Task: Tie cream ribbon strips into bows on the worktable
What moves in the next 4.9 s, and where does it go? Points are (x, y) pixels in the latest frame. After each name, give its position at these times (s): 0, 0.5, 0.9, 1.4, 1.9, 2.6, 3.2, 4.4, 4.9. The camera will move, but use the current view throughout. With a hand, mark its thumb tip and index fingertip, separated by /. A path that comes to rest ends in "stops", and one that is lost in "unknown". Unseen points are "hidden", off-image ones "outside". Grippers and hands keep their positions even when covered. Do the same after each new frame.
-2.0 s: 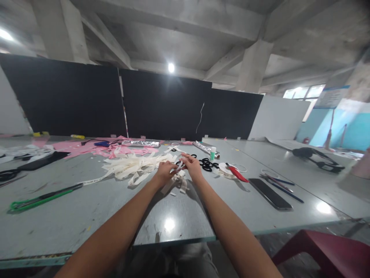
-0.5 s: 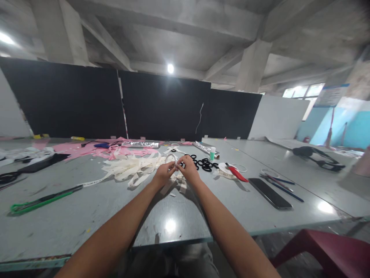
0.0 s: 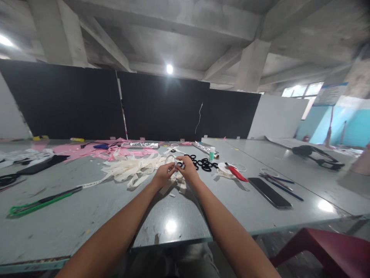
cream ribbon bow: (178, 178) (178, 178) (178, 178) (178, 178) (176, 177) (175, 170) (175, 173) (173, 172) (175, 169)
thin roll of tape: (171, 161) (168, 162) (169, 162) (158, 162) (162, 165) hidden hidden hidden hidden
left hand: (177, 169)/(178, 169) (175, 166)/(175, 166) (177, 163)/(177, 168) (165, 166)/(165, 170) (176, 179)/(172, 174) (176, 171)/(176, 174) (175, 173)/(174, 178) (177, 172)/(178, 176) (175, 166)/(175, 167)
right hand: (178, 166)/(176, 162) (177, 164)/(175, 163) (178, 161)/(177, 164) (197, 157)/(195, 157) (183, 166)/(182, 162) (179, 168)/(179, 163) (180, 169)/(179, 166) (178, 171)/(181, 173) (177, 166)/(178, 170)

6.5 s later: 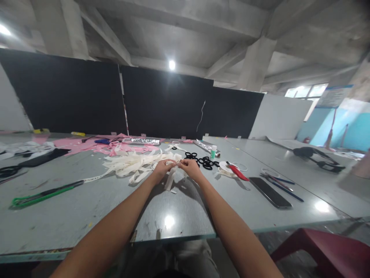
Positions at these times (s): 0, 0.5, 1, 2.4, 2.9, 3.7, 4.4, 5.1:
left hand: (177, 163)/(177, 164) (176, 163)/(177, 164) (177, 163)/(177, 164) (177, 162)/(175, 162) (178, 162)/(177, 162) (177, 162)/(177, 163) (177, 162)/(177, 163) (171, 157)/(172, 159)

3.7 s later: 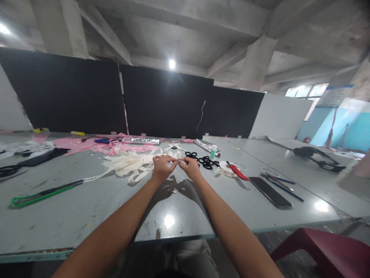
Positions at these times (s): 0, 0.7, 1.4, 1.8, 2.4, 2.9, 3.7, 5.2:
cream ribbon bow: (176, 162) (177, 162) (176, 161) (181, 161) (178, 160) (175, 164) (167, 164) (170, 168)
black elastic hair tie: hidden hidden hidden hidden hidden hidden (182, 165) (173, 165)
left hand: (177, 162)/(177, 162) (177, 162)/(177, 162) (171, 157)/(171, 158) (182, 171)/(184, 174) (171, 157)/(170, 153) (173, 161)/(173, 165) (167, 161)/(167, 160) (172, 163)/(171, 165)
right hand: (180, 162)/(178, 163) (180, 163)/(178, 163) (181, 159)/(181, 162) (184, 160)/(184, 162) (183, 161)/(182, 162) (184, 160)/(181, 159) (182, 167)/(183, 167) (176, 172)/(173, 171)

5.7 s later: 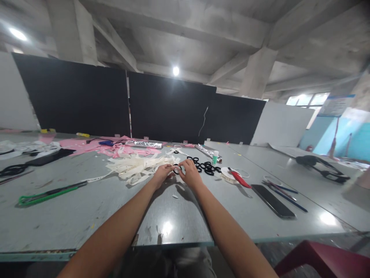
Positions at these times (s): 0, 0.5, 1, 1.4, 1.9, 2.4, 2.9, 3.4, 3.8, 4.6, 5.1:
cream ribbon bow: (176, 170) (173, 169) (178, 164) (180, 167) (179, 164) (180, 168) (180, 166) (180, 166) (181, 166) (181, 146) (177, 149)
black elastic hair tie: (177, 169) (179, 169) (182, 170) (178, 172) (179, 173) (179, 173) (179, 171) (181, 171) (184, 172) (182, 156) (181, 151)
left hand: (176, 166)/(175, 169) (173, 163)/(175, 164) (173, 165)/(175, 160) (178, 165)/(178, 168) (171, 162)/(171, 159) (177, 167)/(177, 166) (177, 167)/(176, 167) (180, 167)/(177, 169) (180, 171)/(179, 171) (191, 183)/(193, 180) (191, 184)/(195, 181)
right hand: (179, 169)/(178, 166) (176, 171)/(173, 163) (181, 165)/(181, 164) (178, 168)/(179, 165) (181, 168)/(182, 170) (180, 168)/(182, 170) (179, 168)/(180, 167) (180, 166)/(180, 167) (182, 165)/(181, 166) (185, 146)/(186, 148) (180, 149)/(182, 151)

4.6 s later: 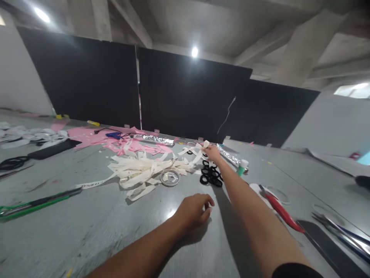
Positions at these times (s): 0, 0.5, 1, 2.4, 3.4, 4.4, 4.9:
black elastic hair tie: (197, 162) (196, 153) stops
left hand: (210, 211)/(214, 207) (210, 212)/(215, 207) (210, 213)/(214, 209) (177, 178)/(178, 176) (183, 185)/(184, 182) (180, 182)/(179, 179) (179, 181)/(180, 176)
right hand: (202, 149)/(203, 150) (195, 149)/(197, 152) (201, 147)/(202, 148) (196, 184)/(191, 175) (338, 243)/(324, 232) (358, 267)/(345, 251) (305, 213)/(296, 202)

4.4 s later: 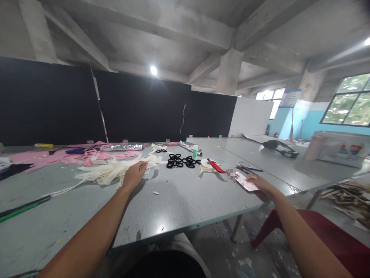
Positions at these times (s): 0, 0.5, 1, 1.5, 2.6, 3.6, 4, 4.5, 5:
thin roll of tape: (142, 166) (142, 165) (144, 169) (143, 166) (143, 162) (127, 164) stops
left hand: (147, 165)/(147, 165) (146, 163)/(147, 162) (146, 166)/(148, 166) (142, 165)/(144, 164) (139, 161)/(144, 160) (125, 159)/(130, 159) (128, 159)/(133, 160) stops
right hand: (247, 179)/(245, 176) (217, 158)/(214, 155) (144, 171)/(144, 163) (156, 159)/(157, 161) (148, 168)/(147, 156) (174, 151)/(171, 153) (172, 156)/(170, 155) (177, 153)/(176, 149) (186, 148)/(189, 142)

